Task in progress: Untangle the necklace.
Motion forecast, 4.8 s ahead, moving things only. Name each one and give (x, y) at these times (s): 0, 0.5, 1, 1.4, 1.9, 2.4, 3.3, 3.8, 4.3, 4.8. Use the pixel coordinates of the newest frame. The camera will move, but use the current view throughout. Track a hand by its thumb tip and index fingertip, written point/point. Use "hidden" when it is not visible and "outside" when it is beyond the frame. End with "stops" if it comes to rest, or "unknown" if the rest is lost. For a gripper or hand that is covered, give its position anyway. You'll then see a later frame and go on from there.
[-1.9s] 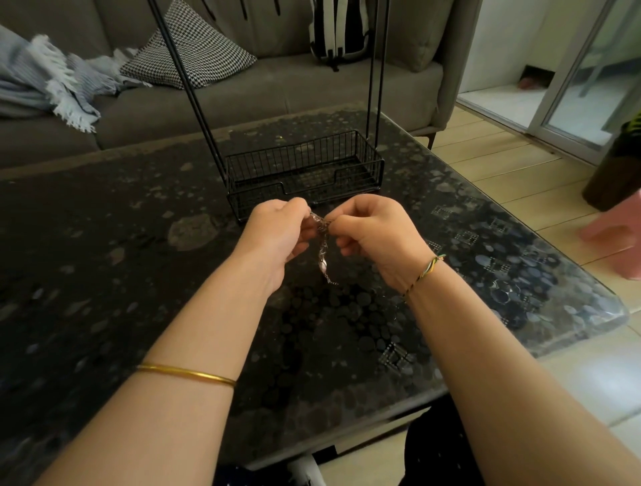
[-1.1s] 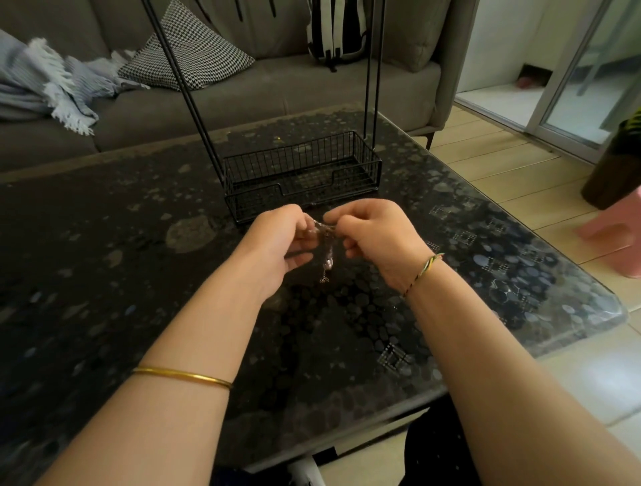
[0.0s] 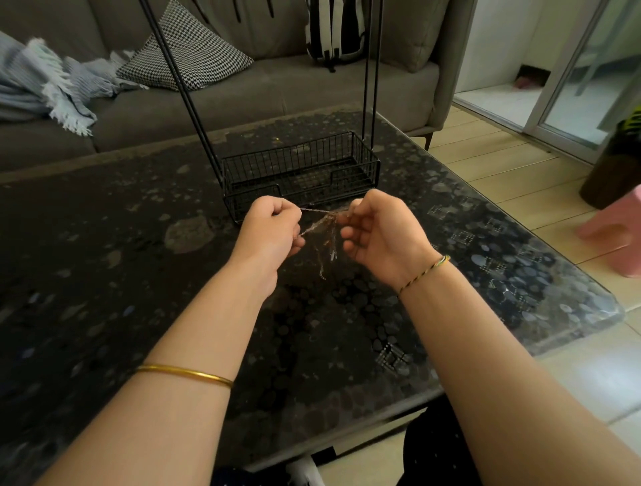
thin chain necklace with pendant: (327, 228) (340, 232) (333, 243) (332, 237) (337, 235) (346, 236) (341, 238) (345, 248) (333, 242) (337, 234)
left hand: (292, 209)/(300, 209) (314, 219)/(317, 213) (297, 214)/(303, 209) (298, 197)/(318, 234) (306, 199)/(320, 230) (311, 229)/(326, 234) (301, 243)/(294, 246) (298, 230)/(308, 228) (292, 241)/(304, 231) (302, 231)/(307, 235)
right hand: (351, 213)/(349, 212) (366, 208)/(366, 204) (362, 216)/(346, 218) (351, 210)/(348, 196) (364, 207)/(359, 194) (365, 207)/(358, 195) (357, 214)/(355, 199) (336, 232)/(333, 230) (351, 218)/(342, 217) (343, 206)/(338, 202)

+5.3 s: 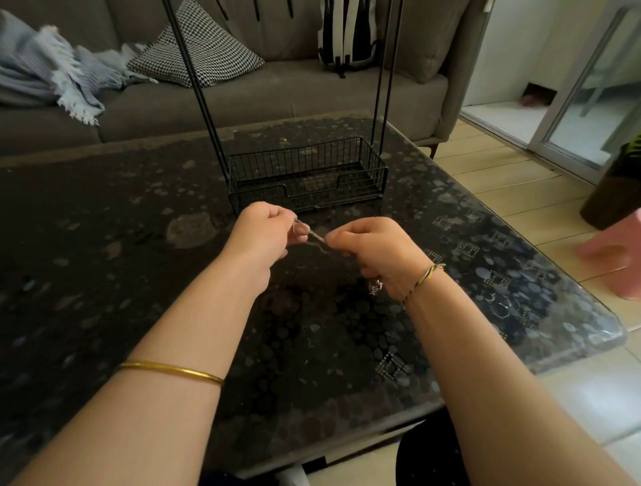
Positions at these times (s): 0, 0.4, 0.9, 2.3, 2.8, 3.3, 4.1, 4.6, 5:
thin chain necklace with pendant: (320, 243) (337, 242) (340, 236) (347, 254) (349, 253) (349, 267) (347, 267) (340, 274) (340, 274)
left hand: (287, 212)/(300, 213) (294, 214)/(301, 213) (311, 238)/(318, 227) (303, 223)/(322, 230) (306, 219)/(314, 217) (310, 221)/(317, 223) (330, 233)/(332, 235) (315, 222)/(323, 222) (314, 221)/(324, 219)
right hand: (326, 237)/(323, 242) (343, 219)/(340, 231) (368, 202)/(360, 220) (345, 207)/(348, 211) (354, 211)/(353, 216) (321, 229)/(322, 239) (338, 220)/(337, 224) (338, 222)/(337, 230) (330, 221)/(330, 228)

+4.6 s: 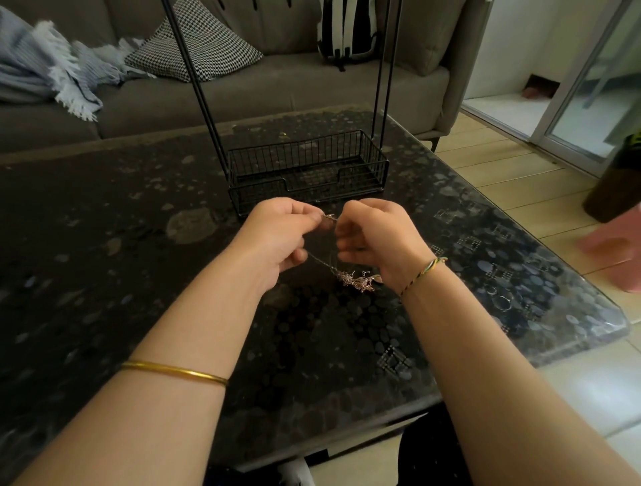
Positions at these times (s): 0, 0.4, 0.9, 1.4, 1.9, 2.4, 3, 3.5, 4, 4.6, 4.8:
thin chain necklace with pendant: (340, 268) (341, 267) (339, 268) (342, 266) (343, 266) (343, 268) (335, 263) (330, 251) (334, 252) (339, 271) (347, 269)
left hand: (315, 215)/(324, 215) (314, 215)/(325, 212) (326, 230)/(334, 225) (315, 220)/(326, 216) (312, 214)/(321, 210) (310, 208)/(315, 196) (288, 207)/(301, 192) (280, 214)/(286, 221) (264, 231)/(283, 228) (281, 244)/(292, 237) (348, 264)/(347, 253)
right hand: (339, 216)/(338, 224) (331, 215)/(331, 221) (340, 210)/(336, 215) (348, 206)/(341, 208) (347, 225)/(336, 220) (323, 224)/(326, 230) (339, 214)/(333, 220) (354, 214)/(347, 216) (377, 218)/(375, 214) (364, 211)/(359, 209) (362, 204)/(352, 205)

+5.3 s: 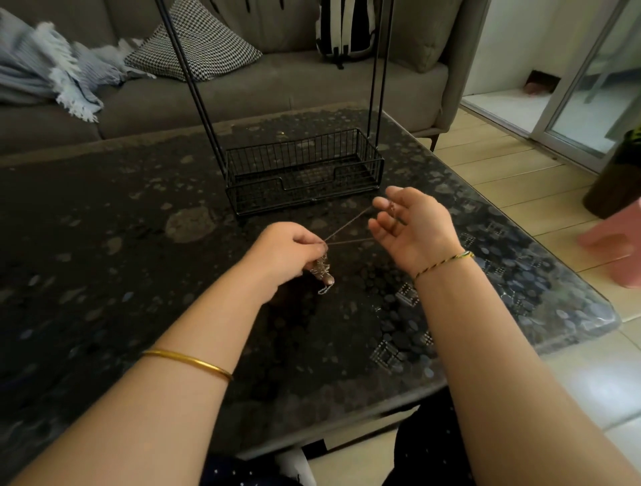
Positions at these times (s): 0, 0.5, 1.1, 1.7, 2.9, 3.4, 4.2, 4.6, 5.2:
left hand: (324, 247)/(329, 246) (299, 244)/(307, 246) (316, 244)/(322, 233) (328, 246)/(327, 234) (316, 232)/(329, 237) (323, 242)/(339, 242) (329, 229)/(332, 231) (334, 246)/(340, 235) (328, 234)/(332, 231)
right hand: (387, 195)/(381, 189) (382, 234)/(368, 225) (335, 233)/(330, 241) (337, 233)/(336, 236) (342, 242)/(341, 251) (352, 226)/(350, 232) (345, 229)/(343, 241) (342, 228)/(340, 242) (337, 233)/(338, 239)

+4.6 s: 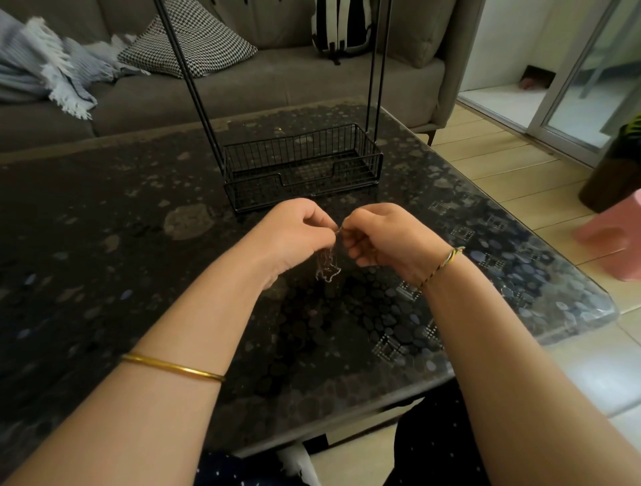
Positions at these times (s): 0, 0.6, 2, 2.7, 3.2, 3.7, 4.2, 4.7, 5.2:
thin chain necklace with pendant: (327, 257) (325, 251) (329, 236) (331, 259) (322, 247) (324, 249) (328, 254) (318, 246) (326, 250)
left hand: (335, 240)/(340, 230) (328, 229)/(332, 226) (310, 198)/(320, 201) (340, 221)/(340, 222) (317, 214)/(323, 215) (323, 215)/(330, 218) (326, 221)/(333, 220) (305, 208)/(316, 212) (321, 214)/(330, 217)
right hand: (342, 222)/(341, 236) (338, 228)/(339, 234) (339, 227)/(344, 232) (348, 215)/(346, 218) (345, 222)/(353, 218) (325, 224)/(328, 230) (336, 219)/(338, 222) (342, 227)/(344, 232) (324, 222)/(327, 228)

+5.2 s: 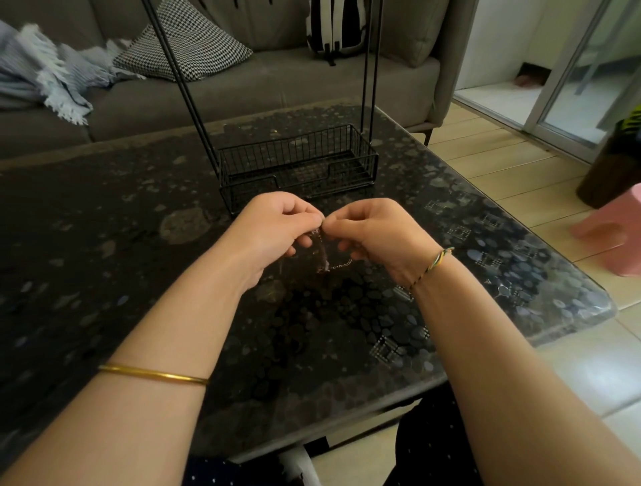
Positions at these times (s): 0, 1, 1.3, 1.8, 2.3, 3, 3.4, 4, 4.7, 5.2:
thin chain necklace with pendant: (322, 252) (324, 252) (326, 249) (330, 256) (325, 253) (314, 254) (314, 264) (312, 262) (308, 249) (310, 251)
left hand: (316, 216)/(326, 219) (314, 209)/(325, 211) (319, 216)/(329, 219) (323, 230)/(327, 232) (319, 219)/(322, 225) (314, 218)/(324, 217) (326, 236)/(334, 239) (322, 227)/(325, 232) (308, 221)/(314, 221) (315, 230)/(318, 224)
right hand: (320, 224)/(323, 230) (338, 214)/(336, 223) (340, 212)/(338, 219) (334, 218)/(333, 227) (335, 218)/(331, 230) (324, 241)/(324, 232) (332, 226)/(324, 227) (340, 241)/(334, 242) (332, 211)/(335, 216) (332, 201)/(332, 207)

